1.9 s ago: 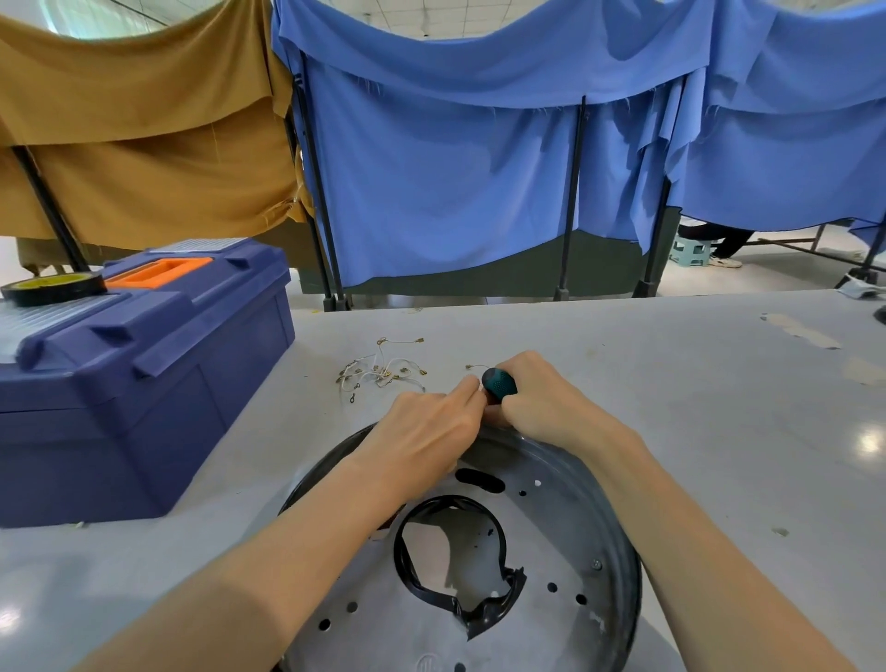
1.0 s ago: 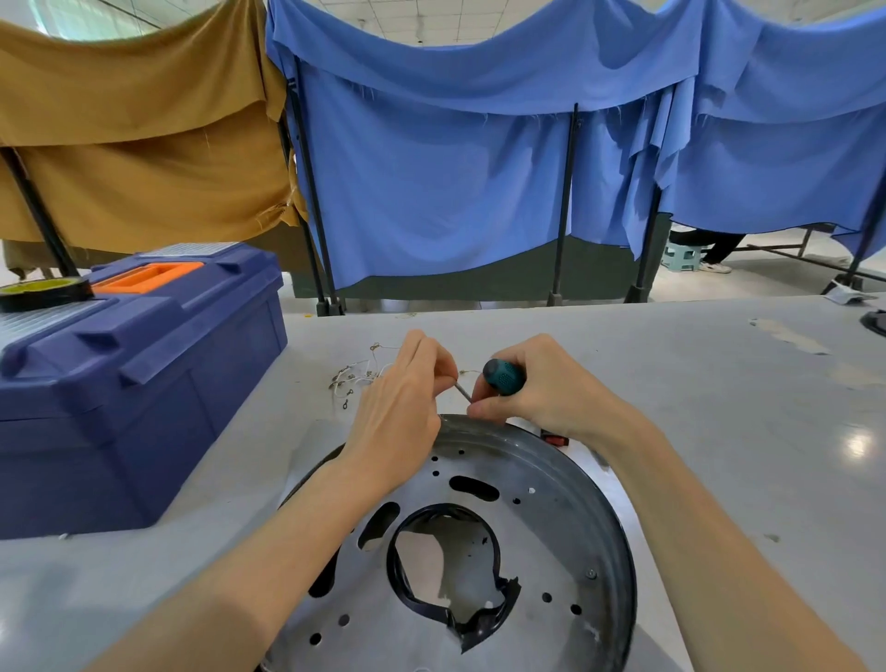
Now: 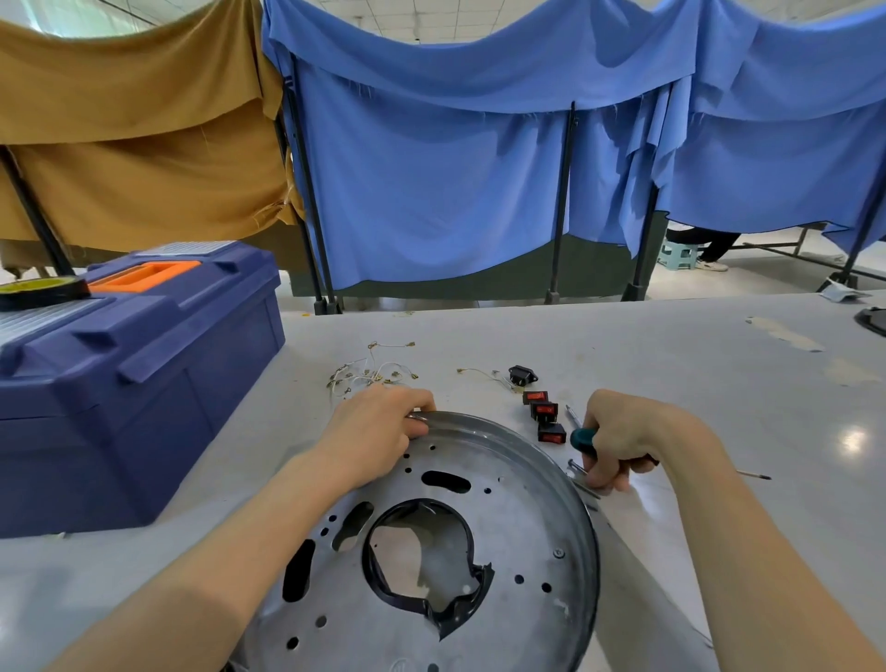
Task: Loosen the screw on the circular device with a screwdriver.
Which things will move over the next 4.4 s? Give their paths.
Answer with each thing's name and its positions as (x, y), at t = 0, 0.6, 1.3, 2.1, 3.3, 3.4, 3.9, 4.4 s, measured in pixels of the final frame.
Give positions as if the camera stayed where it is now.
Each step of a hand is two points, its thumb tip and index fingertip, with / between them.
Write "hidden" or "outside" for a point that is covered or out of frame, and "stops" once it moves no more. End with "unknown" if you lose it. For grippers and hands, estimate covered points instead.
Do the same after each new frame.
round perforated metal device: (419, 561) (418, 561) (436, 546) (443, 554) (449, 566) (453, 564) (447, 564) (441, 563)
teal-handled screwdriver: (623, 452) (585, 428) (538, 410) (522, 401) (519, 394) (528, 359) (512, 351) (489, 363)
left hand: (417, 415)/(429, 412) (422, 416)/(436, 409) (410, 411)/(410, 407) (427, 416)/(408, 414) (446, 419)/(421, 439) (444, 418)/(419, 440) (453, 414)/(434, 433) (456, 413)/(442, 425)
right hand: (602, 487)/(603, 475) (523, 457)/(549, 455) (531, 438)/(529, 422) (510, 428)/(518, 417) (490, 416)/(508, 408) (492, 370)/(505, 370) (495, 279)/(512, 310) (469, 308)/(492, 323)

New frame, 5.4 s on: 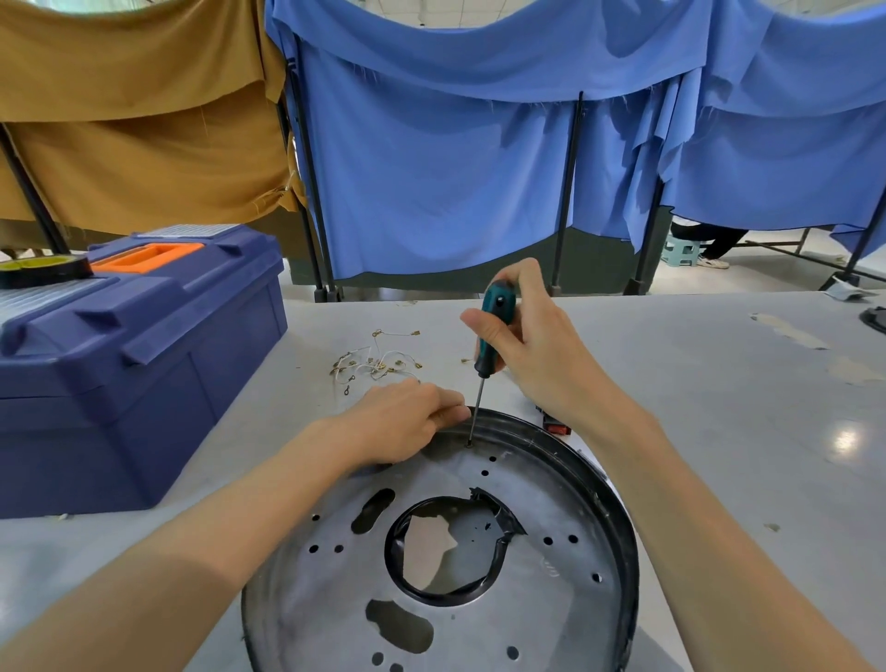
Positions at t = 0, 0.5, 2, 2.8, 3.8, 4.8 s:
left hand: (464, 406)/(444, 431) (490, 351)/(513, 350) (500, 386)/(489, 364) (486, 351)/(505, 351) (485, 355)/(494, 360) (487, 350)/(492, 363)
right hand: (466, 306)/(491, 294) (472, 308)/(463, 263) (447, 322)/(452, 271) (465, 319)/(455, 277) (452, 320)/(455, 278) (461, 316)/(459, 269)

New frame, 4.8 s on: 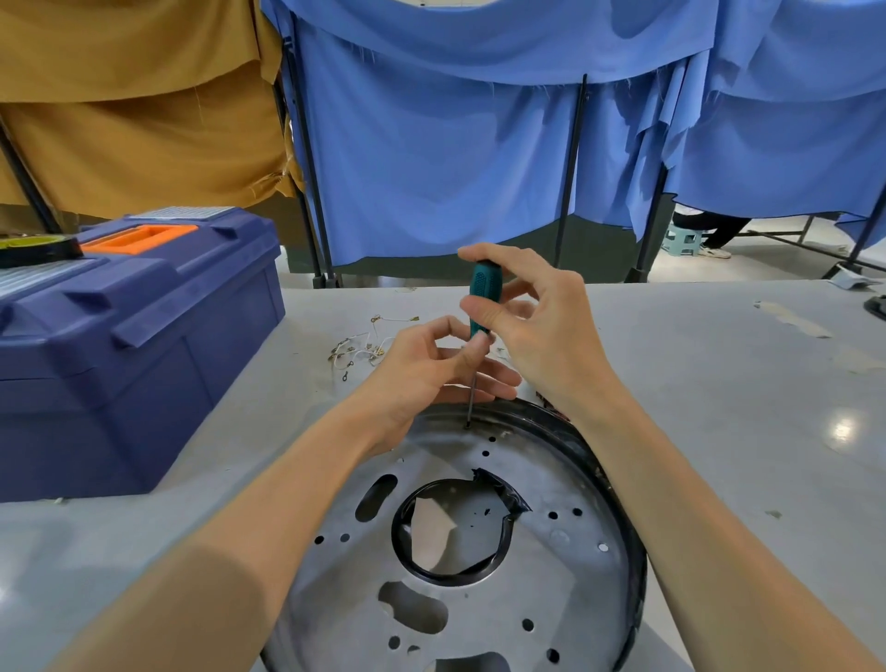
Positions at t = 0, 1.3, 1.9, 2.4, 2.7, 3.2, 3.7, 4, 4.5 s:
right hand: (462, 299)/(460, 250) (452, 297)/(459, 247) (471, 297)/(462, 241) (463, 305)/(453, 251) (459, 300)/(466, 229) (466, 298)/(469, 239) (469, 303)/(462, 252) (465, 299)/(469, 234) (464, 306)/(462, 249)

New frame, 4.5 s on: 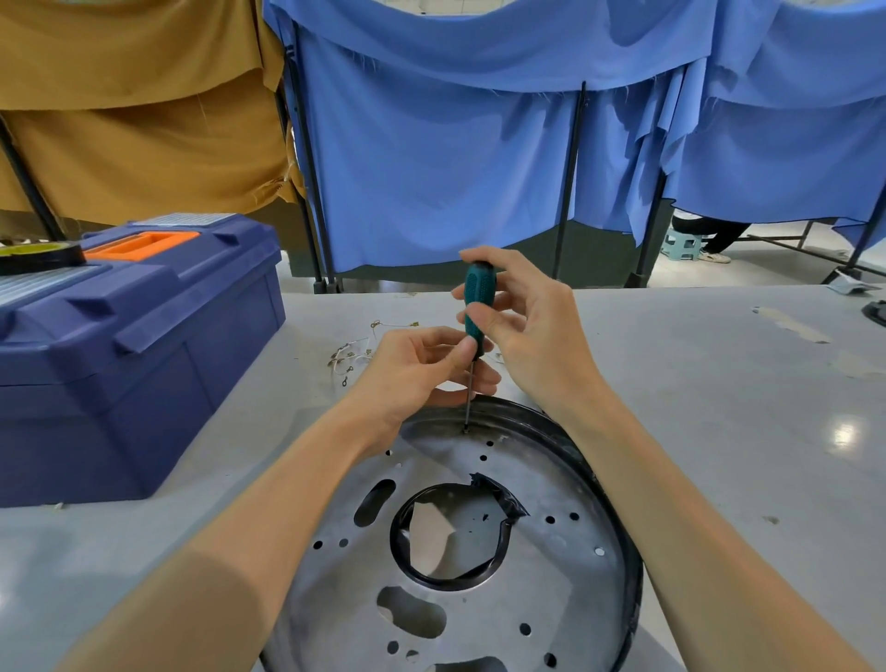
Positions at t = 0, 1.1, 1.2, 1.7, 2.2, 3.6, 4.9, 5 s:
right hand: (462, 312)/(460, 256) (466, 313)/(467, 249) (465, 311)/(462, 261) (447, 312)/(454, 266) (451, 313)/(462, 243) (458, 309)/(460, 258) (465, 310)/(478, 238) (466, 313)/(468, 253)

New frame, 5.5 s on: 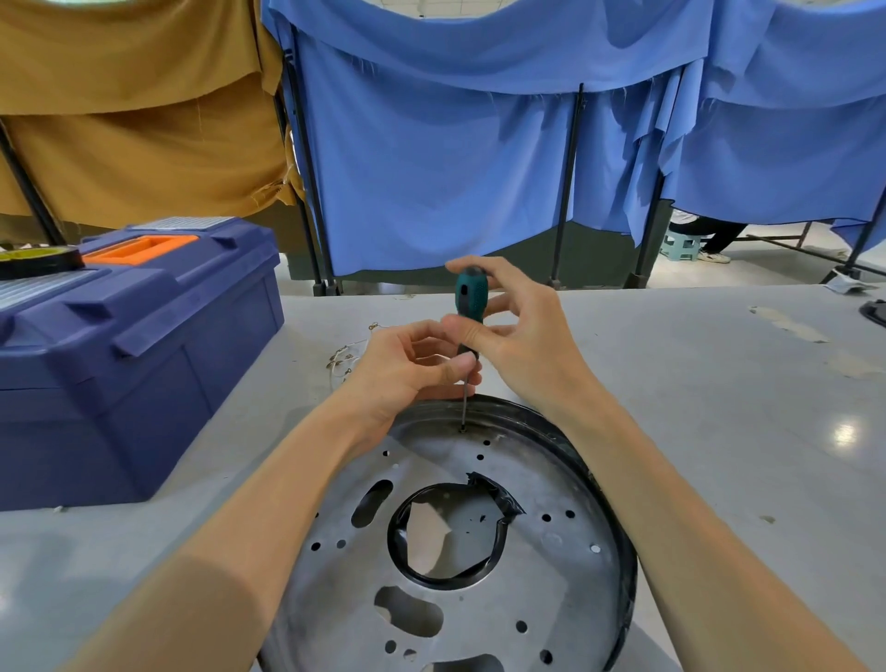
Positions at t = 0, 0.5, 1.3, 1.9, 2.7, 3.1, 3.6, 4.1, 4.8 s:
left hand: (471, 360)/(472, 344) (470, 345)/(482, 343) (461, 346)/(475, 345) (469, 347)/(479, 343) (461, 340)/(478, 346) (463, 349)/(477, 347) (476, 359)/(466, 343) (468, 349)/(480, 340) (475, 348)/(482, 337)
right hand: (442, 318)/(449, 264) (454, 313)/(464, 251) (468, 307)/(466, 253) (445, 313)/(453, 261) (460, 312)/(464, 258) (465, 307)/(469, 246) (440, 316)/(452, 263) (463, 310)/(475, 248) (461, 310)/(474, 242)

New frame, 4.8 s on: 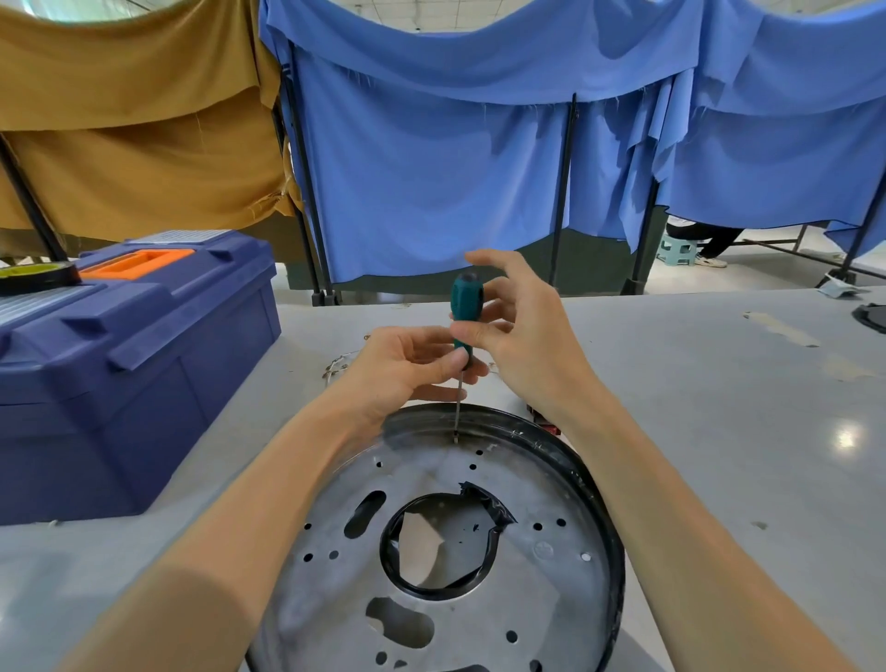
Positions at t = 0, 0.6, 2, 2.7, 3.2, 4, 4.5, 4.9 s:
teal-handled screwdriver: (462, 349) (461, 349) (494, 394) (495, 398) (496, 397) (497, 398) (498, 398) (520, 379)
long silver screw: (455, 439) (455, 439) hidden hidden hidden hidden (473, 394) (475, 387)
left hand: (466, 358)/(474, 347) (470, 366)/(463, 355) (449, 427)/(457, 423) (437, 427)/(448, 415) (451, 420)/(451, 418) (453, 415)/(453, 414) (456, 406)/(458, 410) (465, 364)/(463, 369)
right hand: (451, 321)/(463, 254) (440, 320)/(442, 261) (482, 416)/(470, 411) (484, 417)/(474, 413) (483, 419)/(477, 413) (486, 421)/(478, 414) (485, 421)/(484, 416) (469, 404)/(482, 402)

